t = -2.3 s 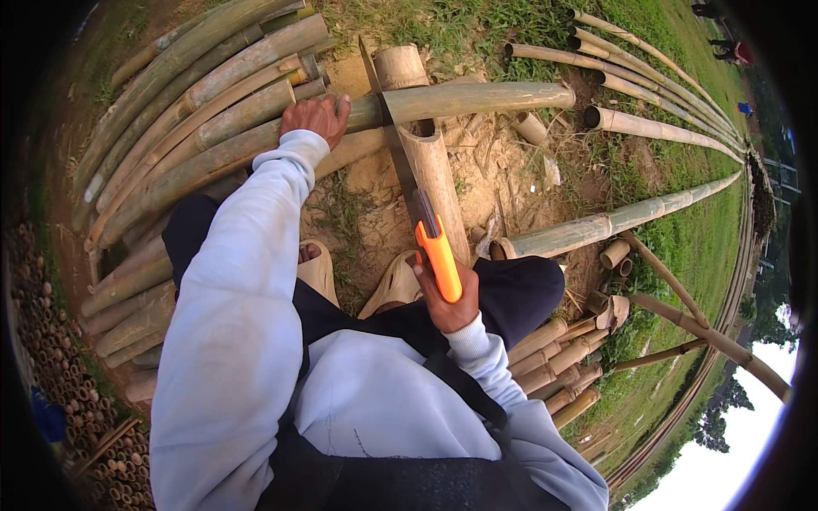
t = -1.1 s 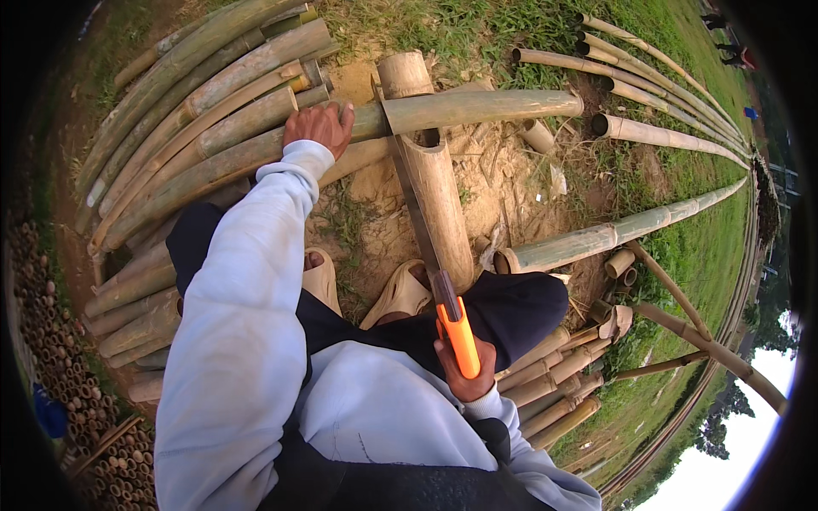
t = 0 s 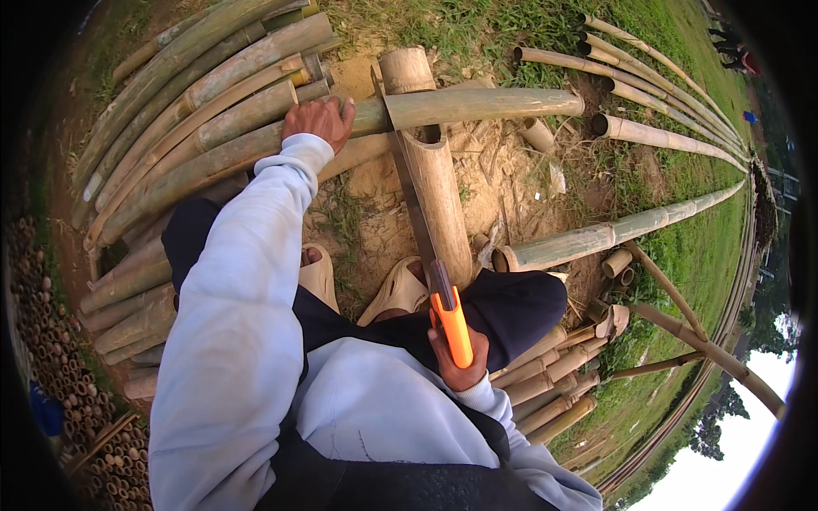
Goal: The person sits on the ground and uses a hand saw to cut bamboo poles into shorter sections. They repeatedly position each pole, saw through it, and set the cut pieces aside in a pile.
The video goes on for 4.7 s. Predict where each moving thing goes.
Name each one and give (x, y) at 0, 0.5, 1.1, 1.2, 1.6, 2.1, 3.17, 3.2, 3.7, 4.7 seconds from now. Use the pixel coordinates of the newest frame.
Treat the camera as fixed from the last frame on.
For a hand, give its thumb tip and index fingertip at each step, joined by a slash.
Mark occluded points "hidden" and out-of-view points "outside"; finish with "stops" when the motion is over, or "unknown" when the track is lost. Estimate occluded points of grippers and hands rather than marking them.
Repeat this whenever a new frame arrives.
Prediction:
hand saw with orange handle: (421, 233) (403, 136) (413, 182) (426, 242) (410, 143) (406, 138) (404, 144) (409, 162) (405, 139) (410, 142)
right hand: (430, 323)/(432, 318) (402, 207)/(408, 208) (417, 280)/(422, 275) (432, 335)/(436, 327) (409, 235)/(416, 237) (407, 224)/(413, 229) (404, 235)/(412, 241) (409, 253)/(415, 257) (404, 227)/(411, 226) (407, 229)/(415, 233)

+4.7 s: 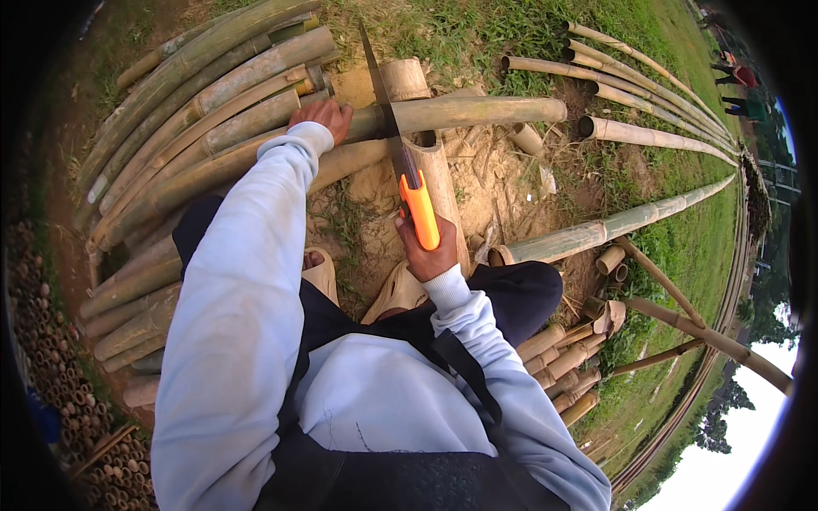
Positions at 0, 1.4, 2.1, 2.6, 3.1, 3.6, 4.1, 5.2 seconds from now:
hand saw with orange handle: (400, 146) (401, 156) (420, 235) (415, 214) (408, 192) (399, 139) (579, 175) (534, 193)
right hand: (402, 225)/(409, 230) (404, 240)/(409, 240) (434, 323)/(438, 311) (428, 302)/(431, 292) (420, 283)/(423, 274) (406, 218)/(408, 215) (551, 256)/(547, 255) (498, 198)/(500, 207)

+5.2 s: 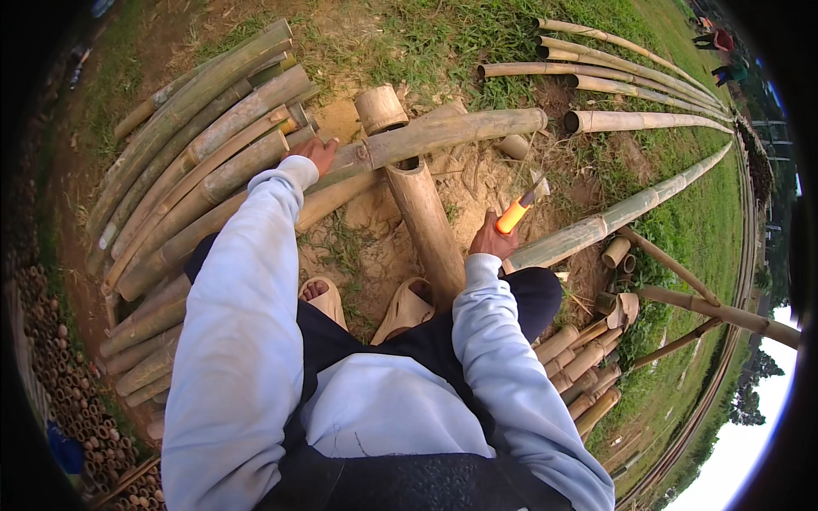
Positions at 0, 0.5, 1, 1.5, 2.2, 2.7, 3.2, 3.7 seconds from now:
hand saw with orange handle: (527, 201) (532, 207) (425, 200) (407, 215) (394, 191) (394, 187) (429, 211) (422, 274)
left hand: (335, 140)/(317, 155) (348, 182)/(322, 159) (337, 184)/(328, 154) (333, 185)/(329, 154) (335, 190)/(330, 158) (334, 188)/(327, 156) (305, 197)/(295, 164) (300, 196)/(294, 162)
right hand: (491, 210)/(494, 219) (495, 219)/(498, 223) (442, 286)/(441, 279) (427, 303)/(428, 292) (409, 275)/(417, 266) (411, 263)/(413, 258) (411, 293)/(419, 286) (401, 344)/(412, 333)

